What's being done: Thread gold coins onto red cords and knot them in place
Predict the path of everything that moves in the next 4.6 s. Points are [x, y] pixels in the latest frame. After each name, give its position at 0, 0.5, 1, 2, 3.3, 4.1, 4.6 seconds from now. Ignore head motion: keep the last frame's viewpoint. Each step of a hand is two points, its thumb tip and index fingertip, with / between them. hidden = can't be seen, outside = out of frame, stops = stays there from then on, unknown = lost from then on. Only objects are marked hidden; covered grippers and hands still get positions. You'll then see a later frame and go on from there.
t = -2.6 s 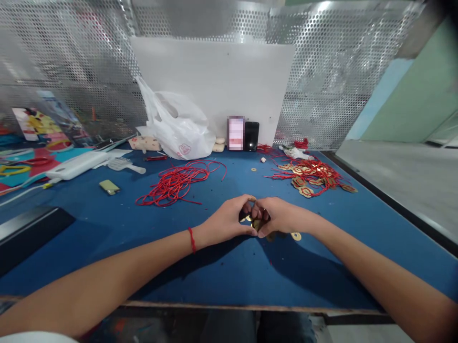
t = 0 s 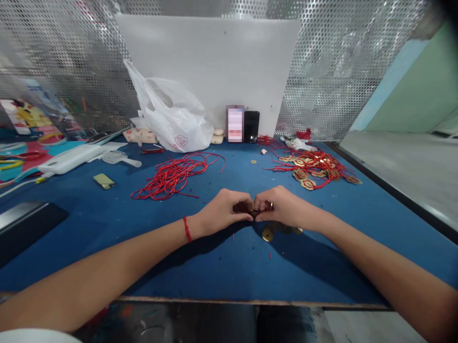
left hand: [257, 219]/[251, 216] [247, 205]/[243, 199] [248, 217]/[244, 212] [272, 244]/[270, 230] [279, 244]/[269, 231] [278, 244]/[268, 235] [273, 236]/[268, 234]
right hand: [258, 219]/[257, 216] [256, 216]/[259, 214] [260, 200]/[258, 195] [281, 220]/[276, 211] [282, 233]/[269, 212] [280, 231]/[272, 222] [281, 232]/[272, 227]

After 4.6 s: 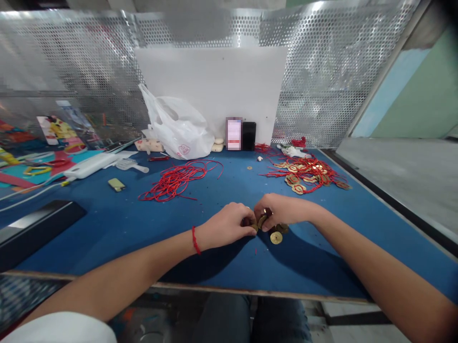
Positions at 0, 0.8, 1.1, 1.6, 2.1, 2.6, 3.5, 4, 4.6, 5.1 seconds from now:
stack of gold coins: [258, 223] [254, 219] [256, 220] [260, 223] [260, 224] [257, 226] [246, 222] [248, 220] hidden hidden
left hand: [258, 233]/[254, 232] [257, 227]/[253, 226] [257, 225]/[254, 225] [265, 234]/[260, 228] [263, 232]/[262, 224] [264, 233]/[260, 232] [249, 224]/[247, 219] [256, 224]/[252, 220] [267, 237]/[266, 232] [272, 251]/[277, 246]
right hand: [266, 230]/[260, 226] [258, 230]/[258, 219] [262, 229]/[259, 218] [269, 232]/[262, 218] [268, 233]/[263, 220] [265, 212]/[260, 206] [276, 211]/[275, 206] [273, 215]/[272, 211] [271, 221]/[266, 215] [273, 223]/[274, 216]

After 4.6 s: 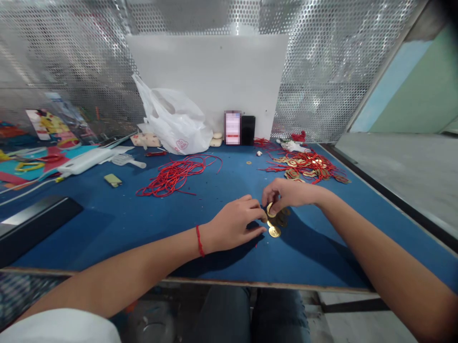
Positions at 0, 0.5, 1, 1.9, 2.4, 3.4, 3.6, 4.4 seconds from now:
stack of gold coins: [273, 215] [276, 217] [276, 222] [277, 222] [277, 225] [276, 228] [274, 228] [272, 214]
left hand: [267, 231]/[266, 226] [272, 245]/[277, 239] [278, 240]/[277, 237] [279, 239]/[274, 215] [279, 237]/[273, 220] [273, 232]/[273, 227] [273, 231]/[271, 225] [269, 223]/[269, 210]
right hand: [271, 215]/[266, 209] [273, 217]/[273, 210] [281, 221]/[276, 206] [280, 224]/[278, 217] [280, 228]/[278, 216] [280, 239]/[279, 231] [281, 237]/[278, 229] [270, 222]/[274, 211]

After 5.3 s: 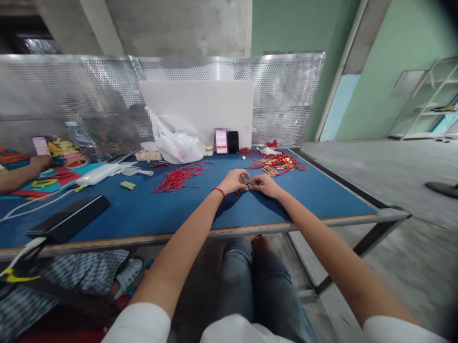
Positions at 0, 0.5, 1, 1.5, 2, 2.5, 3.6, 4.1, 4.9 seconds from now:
left hand: [246, 191]/[248, 181] [248, 191]/[249, 184] [249, 191]/[249, 183] [250, 190]/[250, 183] [250, 190]/[249, 185] [250, 190]/[250, 181] [245, 183]/[244, 184] [194, 165]/[193, 164] [194, 176]/[192, 176]
right hand: [250, 188]/[249, 187] [250, 189]/[250, 186] [250, 189]/[249, 185] [254, 187]/[250, 183] [253, 187]/[249, 184] [250, 187]/[251, 186] [262, 198]/[263, 194] [248, 183]/[248, 183] [249, 177]/[251, 179]

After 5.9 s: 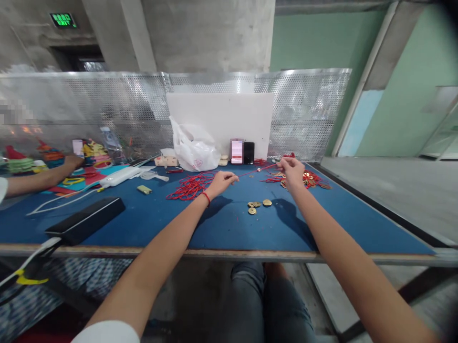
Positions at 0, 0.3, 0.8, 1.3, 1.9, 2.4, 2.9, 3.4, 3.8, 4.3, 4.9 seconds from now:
red cord: [256, 171] [261, 161] [268, 105] [288, 74] [317, 42] [281, 76] [225, 152] [234, 191] [259, 190] [258, 189] [254, 191]
left hand: [238, 177]/[238, 182] [228, 159]/[230, 164] [261, 87]/[262, 97] [296, 46]/[290, 50] [295, 34]/[288, 56] outside [188, 115]/[181, 116] unknown
right hand: [280, 159]/[279, 160] [297, 155]/[297, 158] [268, 161]/[259, 169] [268, 160]/[258, 163] [261, 163]/[251, 159] [259, 167]/[255, 178] [268, 175]/[273, 183] [263, 190]/[262, 187] [273, 180]/[268, 181] [270, 186]/[270, 188] [264, 188]/[259, 186]

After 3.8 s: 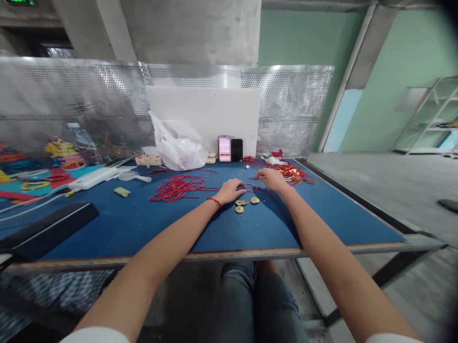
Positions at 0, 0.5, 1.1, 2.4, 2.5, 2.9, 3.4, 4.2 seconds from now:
left hand: [247, 190]/[246, 187] [237, 187]/[238, 189] [233, 191]/[232, 193] [239, 188]/[238, 189] [240, 188]/[238, 189] [247, 185]/[247, 186] [248, 176]/[246, 180] [248, 179]/[249, 183]
right hand: [260, 178]/[256, 179] [257, 184]/[257, 186] [252, 186]/[247, 184] [253, 187]/[252, 186] [253, 187]/[252, 186] [248, 180]/[247, 182] [248, 171]/[249, 175] [248, 170]/[246, 171]

